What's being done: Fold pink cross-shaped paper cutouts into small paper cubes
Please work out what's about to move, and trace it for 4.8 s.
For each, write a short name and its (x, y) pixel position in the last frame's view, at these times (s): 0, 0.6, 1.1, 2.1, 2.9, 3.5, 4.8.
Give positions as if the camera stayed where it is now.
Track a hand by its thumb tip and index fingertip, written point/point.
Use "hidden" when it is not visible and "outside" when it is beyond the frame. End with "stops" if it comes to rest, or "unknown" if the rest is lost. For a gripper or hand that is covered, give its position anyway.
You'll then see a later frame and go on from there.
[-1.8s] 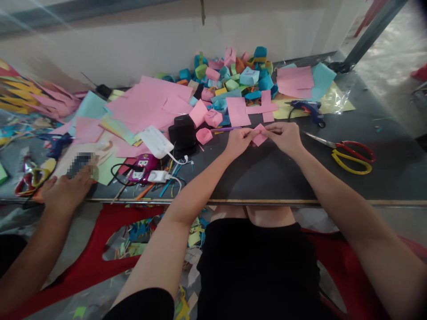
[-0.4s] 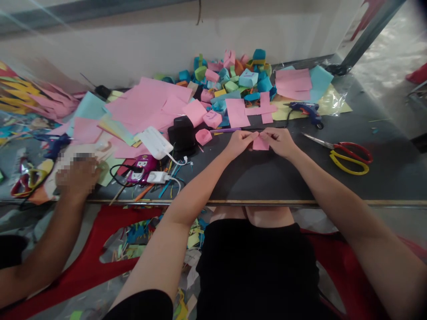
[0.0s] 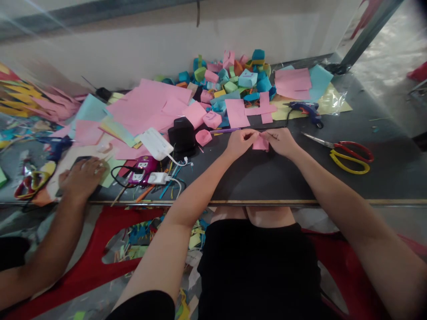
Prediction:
black smartphone: (183, 132) (183, 132) (183, 132) (183, 132) (186, 132) (188, 131) (176, 114)
left hand: (258, 132)/(257, 140) (256, 132)/(259, 137) (261, 133)/(252, 144) (195, 126)/(177, 126) unknown

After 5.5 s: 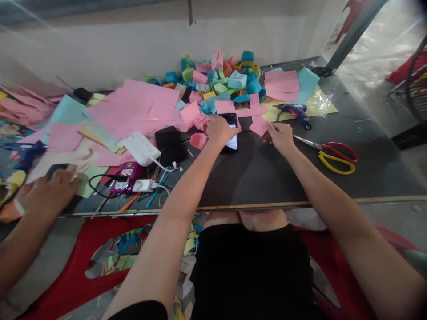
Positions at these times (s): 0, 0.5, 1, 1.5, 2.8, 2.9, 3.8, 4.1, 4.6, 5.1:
left hand: (241, 129)/(219, 116) (218, 129)/(229, 120) (216, 110)/(218, 107) (254, 136)/(251, 142) stops
right hand: (261, 118)/(262, 136) (257, 121)/(258, 139) (256, 122)/(258, 140) (255, 125)/(262, 140) (248, 135)/(256, 144) (248, 136)/(256, 144) (248, 135)/(259, 146) (250, 133)/(260, 148) stops

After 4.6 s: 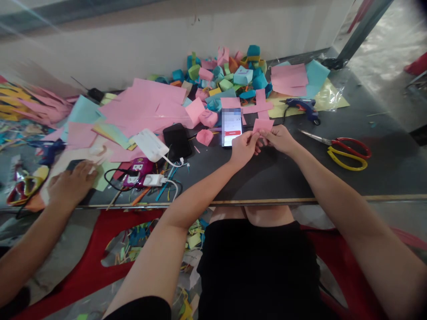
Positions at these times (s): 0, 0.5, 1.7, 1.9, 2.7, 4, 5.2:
folded pink paper: (263, 127) (262, 127) (261, 138) (262, 140) (263, 139) (261, 127) (259, 129)
black smartphone: (232, 127) (232, 127) (232, 127) (232, 127) (232, 127) (232, 127) (186, 109)
left hand: (260, 130)/(259, 141) (259, 129)/(259, 141) (258, 129)/(252, 146) (259, 132)/(253, 148) (258, 134)/(260, 139) (244, 119)/(226, 111) (200, 106)/(175, 106)
right hand: (257, 128)/(266, 144) (254, 131)/(264, 147) (255, 131)/(261, 137) (255, 131)/(259, 135) (257, 133)/(261, 134) (261, 125)/(266, 129) (260, 127)/(264, 130)

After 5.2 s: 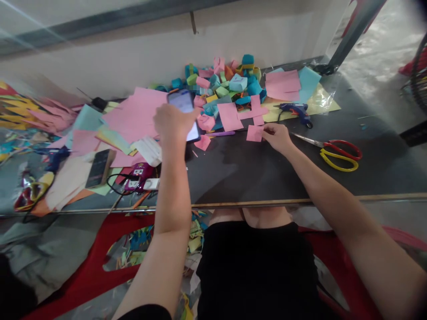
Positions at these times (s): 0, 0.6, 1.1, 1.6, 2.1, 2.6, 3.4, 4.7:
folded pink paper: (255, 133) (254, 135) (253, 135) (252, 136) (249, 133) (254, 135) (245, 131) (245, 126)
black smartphone: (184, 116) (176, 134) (173, 136) stops
left hand: (198, 113)/(174, 113) (187, 132)/(169, 130) (218, 122)/(216, 114) (257, 146)/(253, 128) (237, 122)/(246, 126) (254, 140)/(248, 120) (232, 120)/(240, 134) (224, 120)/(228, 136)
right hand: (256, 131)/(259, 134) (253, 131)/(259, 136) (251, 133)/(259, 137) (255, 130)/(257, 138) (252, 133)/(256, 139) (251, 133)/(256, 129) (246, 147)/(253, 140) (254, 128)/(261, 137)

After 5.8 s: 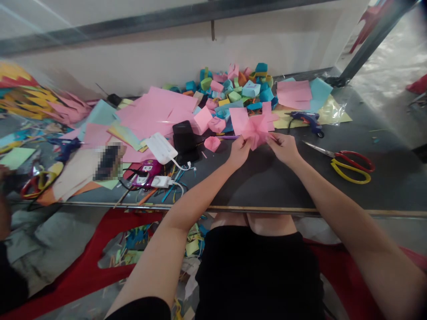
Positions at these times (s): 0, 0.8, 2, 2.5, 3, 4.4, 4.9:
folded pink paper: (258, 130) (260, 137) (261, 138) (261, 138) (261, 138) (260, 141) (260, 141)
right hand: (264, 137)/(262, 140) (261, 137)/(265, 143) (262, 138)/(265, 143) (261, 139)/(265, 143) (260, 138)/(272, 148) (259, 140)/(270, 147) (258, 139)/(267, 145)

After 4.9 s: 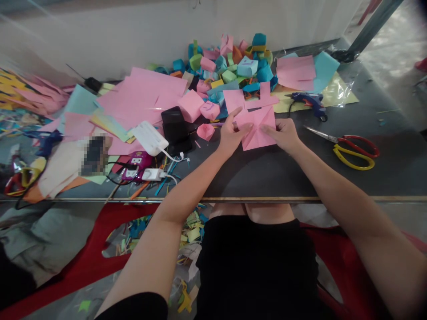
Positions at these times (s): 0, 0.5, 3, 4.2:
folded pink paper: (258, 127) (257, 127) (263, 119) (263, 115)

